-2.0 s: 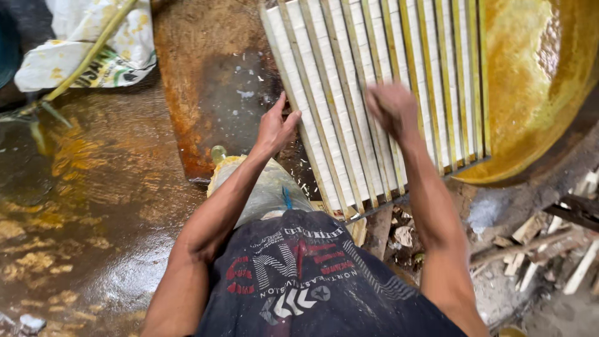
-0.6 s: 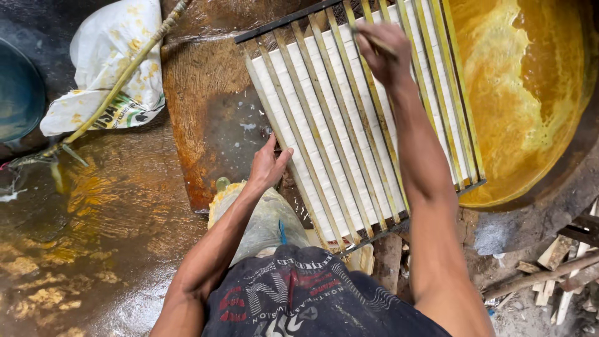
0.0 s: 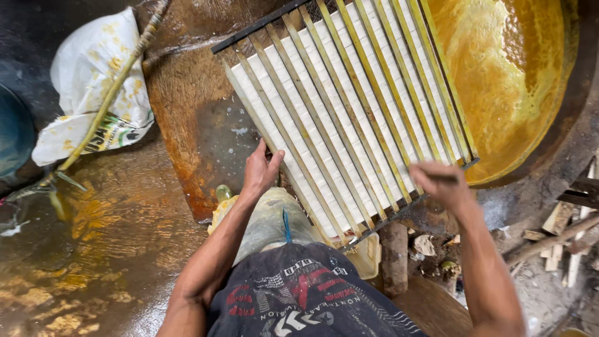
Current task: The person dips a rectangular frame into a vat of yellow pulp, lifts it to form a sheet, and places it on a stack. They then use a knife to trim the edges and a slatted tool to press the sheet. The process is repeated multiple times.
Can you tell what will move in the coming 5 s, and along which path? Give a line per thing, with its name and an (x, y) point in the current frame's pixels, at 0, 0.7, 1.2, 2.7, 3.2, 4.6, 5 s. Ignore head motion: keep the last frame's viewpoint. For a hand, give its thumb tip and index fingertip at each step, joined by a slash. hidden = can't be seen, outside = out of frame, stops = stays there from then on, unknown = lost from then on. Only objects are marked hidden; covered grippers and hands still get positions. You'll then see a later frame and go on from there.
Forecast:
slatted metal cutting guide: (344, 98) (343, 105) (349, 105) (341, 105) (335, 110) (339, 105) (342, 96)
knife with wooden handle: (438, 177) (436, 195) (370, 18) (438, 42) (465, 148) hidden (364, 225)
left hand: (282, 152)/(272, 136) (279, 155)/(270, 141) (278, 153)/(263, 136) (274, 155)/(259, 141) (274, 157)/(260, 143) (223, 42)/(213, 26) (262, 10)/(251, 16)
right hand: (409, 166)/(407, 163) (419, 180)/(419, 181) (363, 18)/(360, 23) (423, 39)/(420, 36) (445, 139)/(442, 138) (429, 215)/(424, 213) (359, 225)/(352, 228)

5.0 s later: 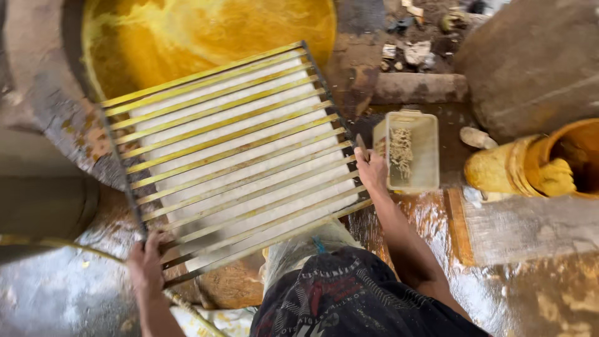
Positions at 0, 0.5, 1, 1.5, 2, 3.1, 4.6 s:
slatted metal cutting guide: (234, 159) (363, 100) (385, 87) (357, 139) (357, 139) hidden hidden
knife with wooden handle: (361, 145) (440, 183) (474, 264) (388, 105) (345, 96) stops
white tofu slab: (241, 159) (241, 159) (241, 159) (241, 159) (241, 159) (236, 135) hidden
yellow-stained wooden board: hidden hidden hidden hidden hidden (276, 178) (115, 133)
left hand: (152, 232)/(159, 239) (315, 138)/(315, 116) (384, 138)/(376, 123) (368, 198)/(368, 198) (199, 273)/(199, 261) (142, 195)/(154, 182) outside
right hand: (359, 152)/(363, 156) (432, 183)/(426, 193) (469, 254)/(467, 250) (391, 129)/(387, 114) (355, 125)/(351, 109) (368, 126)/(357, 132) (271, 141)/(266, 146)

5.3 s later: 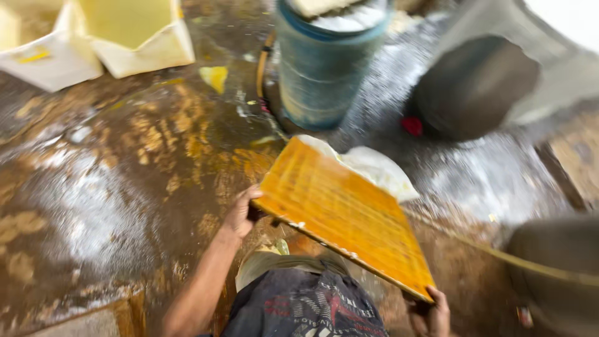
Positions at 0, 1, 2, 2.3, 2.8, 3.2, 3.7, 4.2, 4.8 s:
yellow-stained wooden board: (342, 213) (212, 92) outside outside outside outside hidden hidden hidden
left hand: (260, 191)/(270, 184) (143, 83)/(153, 87) outside outside outside outside outside outside outside
right hand: (431, 283)/(418, 272) (256, 37)/(254, 43) outside outside outside outside outside (275, 3)/(277, 20) (257, 14)/(257, 28)

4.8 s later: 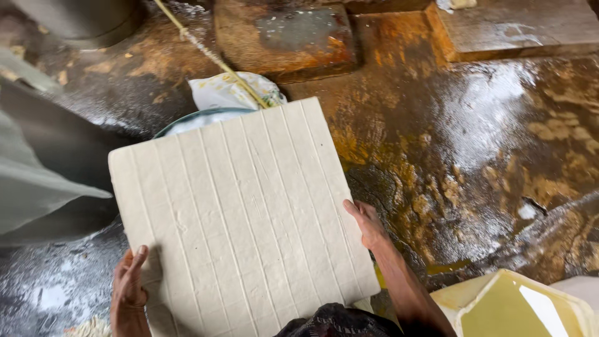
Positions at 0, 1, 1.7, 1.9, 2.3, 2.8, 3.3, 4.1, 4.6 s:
white tofu slab on a board: (241, 225) (380, 61) outside outside outside outside outside outside outside
left hand: (145, 248)/(141, 244) (305, 61)/(299, 63) outside outside outside outside outside outside outside
right hand: (348, 204)/(346, 209) (460, 64)/(452, 69) outside outside outside outside outside outside outside

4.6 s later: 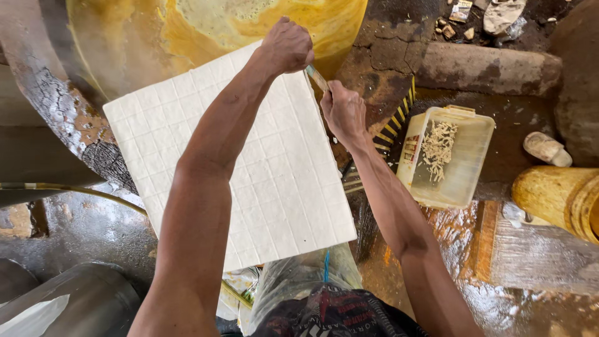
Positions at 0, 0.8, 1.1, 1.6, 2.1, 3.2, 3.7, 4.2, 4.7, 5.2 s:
knife with wooden handle: (318, 79) (361, 218) (361, 208) (357, 197) (382, 222) (115, 178) (125, 142) (160, 205) (200, 291) (220, 288)
left hand: (308, 50)/(295, 56) (347, 172)/(340, 165) (350, 166)/(342, 157) (342, 166)/(333, 163) (374, 192)/(371, 187) (134, 103)/(143, 97) (141, 100)/(149, 99) (169, 155)/(176, 160) (200, 238)/(208, 239) (222, 255)/(226, 253)
right hand: (327, 91)/(331, 91) (369, 227)/(369, 219) (371, 227)/(372, 220) (368, 213)/(368, 205) (391, 239)/(388, 235) (140, 182)/(152, 186) (149, 149)/(157, 156) (174, 211)/(183, 217) (212, 298)/(223, 296) (248, 284)/(250, 272)

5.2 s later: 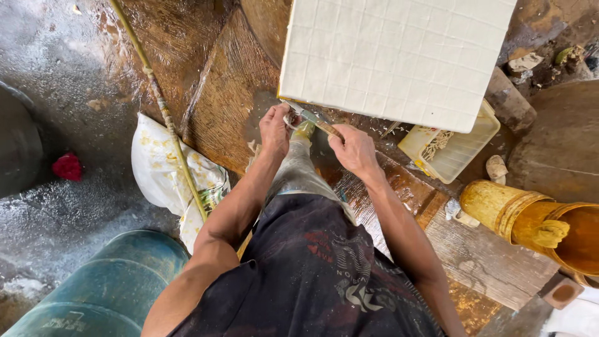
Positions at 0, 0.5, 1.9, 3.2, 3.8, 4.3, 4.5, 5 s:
slatted metal cutting guide: (471, 86) (471, 86) (471, 86) (395, 181) (345, 126) (361, 44) (377, 10) (377, 1)
knife with wooden handle: (316, 121) (365, 126) (516, 230) (435, 229) (458, 165) (456, 133) (462, 96) (463, 80)
left hand: (285, 105)/(288, 106) (324, 113)/(328, 112) (436, 128)/(425, 128) (447, 157)/(428, 159) outside (248, 29)/(251, 43) outside outside
right hand: (333, 136)/(333, 128) (377, 135)/(375, 128) (512, 243)/(505, 239) (445, 209)/(441, 207) (452, 163)/(445, 161) (454, 133)/(455, 135) (462, 99)/(460, 102) (460, 83)/(461, 87)

